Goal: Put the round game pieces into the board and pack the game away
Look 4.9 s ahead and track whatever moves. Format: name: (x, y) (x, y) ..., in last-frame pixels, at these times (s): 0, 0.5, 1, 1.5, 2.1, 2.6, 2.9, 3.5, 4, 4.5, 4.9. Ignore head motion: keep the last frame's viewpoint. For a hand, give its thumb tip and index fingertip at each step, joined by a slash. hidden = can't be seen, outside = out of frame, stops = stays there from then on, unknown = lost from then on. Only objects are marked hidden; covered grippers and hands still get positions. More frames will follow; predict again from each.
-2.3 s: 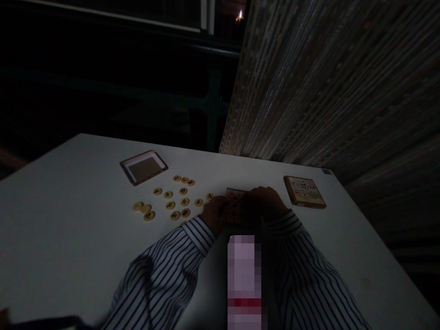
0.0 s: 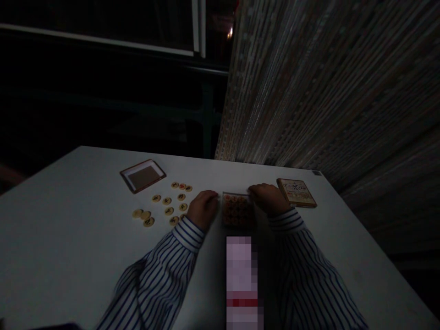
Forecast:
round wooden game piece with red character: (182, 186) (182, 186) (182, 186) (182, 186) (182, 185) (182, 179) (186, 174) (195, 178) (204, 182) (210, 185) (215, 190)
left hand: (215, 199)/(218, 195) (174, 174)/(178, 172) (170, 182)/(174, 178) (167, 181)/(172, 174) (164, 179)/(169, 171) (173, 174)/(177, 168) (181, 177)/(186, 169) (192, 177)/(196, 176) (202, 182)/(207, 179) (210, 186)/(211, 184) (214, 187)/(218, 186)
right hand: (252, 193)/(251, 193) (241, 186)/(241, 185) (207, 185)/(210, 186) (183, 187)/(188, 184) (181, 186)/(185, 185) (182, 182)/(183, 178) (184, 178)/(187, 173) (195, 183)/(196, 177) (205, 188)/(206, 182) (211, 193)/(211, 189) (216, 195)/(214, 191)

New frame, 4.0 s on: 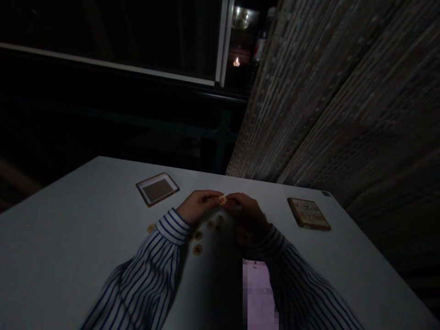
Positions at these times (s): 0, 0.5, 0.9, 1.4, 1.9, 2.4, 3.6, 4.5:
round wooden game piece with red character: (222, 200) (229, 204) (233, 209) (241, 211) (248, 213) (260, 207) hidden (263, 217)
left hand: (223, 200)/(225, 196) (230, 205)/(229, 202) (234, 206)/(236, 204) (241, 211)/(240, 207) (248, 211)/(248, 208) (240, 220)/(241, 216) (237, 231)/(241, 225) (237, 232)/(240, 226)
right hand: (224, 206)/(224, 200) (230, 211)/(229, 207) (235, 214)/(232, 210) (242, 218)/(239, 211) (249, 219)/(245, 212) (260, 213)/(259, 204) unknown

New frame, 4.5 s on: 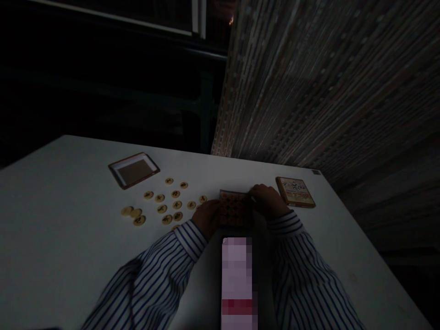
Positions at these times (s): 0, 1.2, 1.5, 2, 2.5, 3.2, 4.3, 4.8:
left hand: (219, 212)/(223, 205) (220, 212)/(224, 205) (220, 212)/(225, 206) (220, 212)/(225, 206) (219, 219)/(223, 211) (218, 224)/(223, 216) stops
right hand: (251, 199)/(249, 198) (250, 198)/(248, 197) (251, 198)/(248, 197) (251, 198)/(248, 197) (257, 202)/(253, 194) (255, 227)/(248, 216) (249, 198)/(246, 196) (249, 199)/(245, 196)

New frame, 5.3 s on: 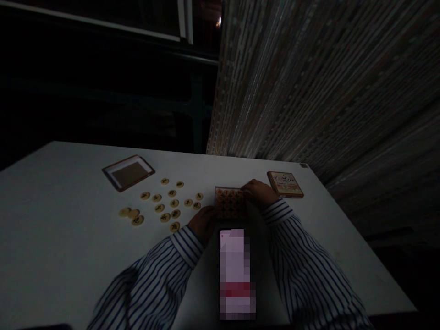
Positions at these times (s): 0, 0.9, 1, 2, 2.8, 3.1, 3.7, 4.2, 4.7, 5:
left hand: (216, 217)/(220, 212) (216, 218)/(220, 212) (216, 218)/(221, 213) (216, 220)/(220, 212) (214, 218)/(220, 212) (215, 217)/(220, 212) (199, 225)/(202, 219) (165, 234)/(166, 225) stops
right hand: (245, 194)/(242, 191) (244, 200)/(244, 198) (244, 200)/(244, 198) (246, 208)/(246, 203) (253, 219)/(246, 215) (252, 219)/(246, 213) (252, 217)/(249, 214) (232, 213)/(233, 214) (202, 216)/(203, 216) (186, 227)/(187, 220)

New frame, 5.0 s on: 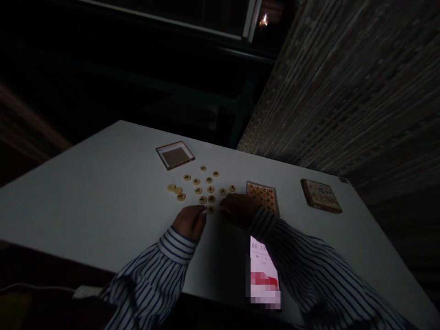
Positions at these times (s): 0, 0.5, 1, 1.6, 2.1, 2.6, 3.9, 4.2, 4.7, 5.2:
round wooden game piece with black character: (210, 210) (210, 210) (209, 211) (215, 210) (240, 208) (250, 203) (265, 203) stops
left hand: (204, 216)/(207, 209) (204, 217)/(209, 208) (205, 217)/(211, 209) (212, 211)/(213, 205) (238, 208)/(236, 204) (248, 204)/(246, 201) (264, 206)/(264, 203) stops
right hand: (222, 212)/(222, 207) (211, 211)/(214, 206) (210, 210)/(215, 206) (219, 216)/(220, 209) (242, 214)/(239, 208) (266, 207)/(262, 201) (272, 210)/(267, 205) stops

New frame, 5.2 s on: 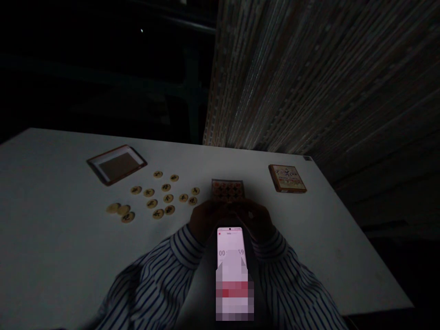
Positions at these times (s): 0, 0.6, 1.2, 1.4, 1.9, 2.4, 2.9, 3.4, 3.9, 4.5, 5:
left hand: (227, 206)/(228, 205) (228, 207)/(229, 204) (213, 202)/(211, 197) stops
right hand: (236, 209)/(232, 205) (233, 212)/(230, 203) (242, 208)/(240, 200) (245, 205)/(244, 197) (246, 207)/(245, 198) (243, 209)/(241, 201) stops

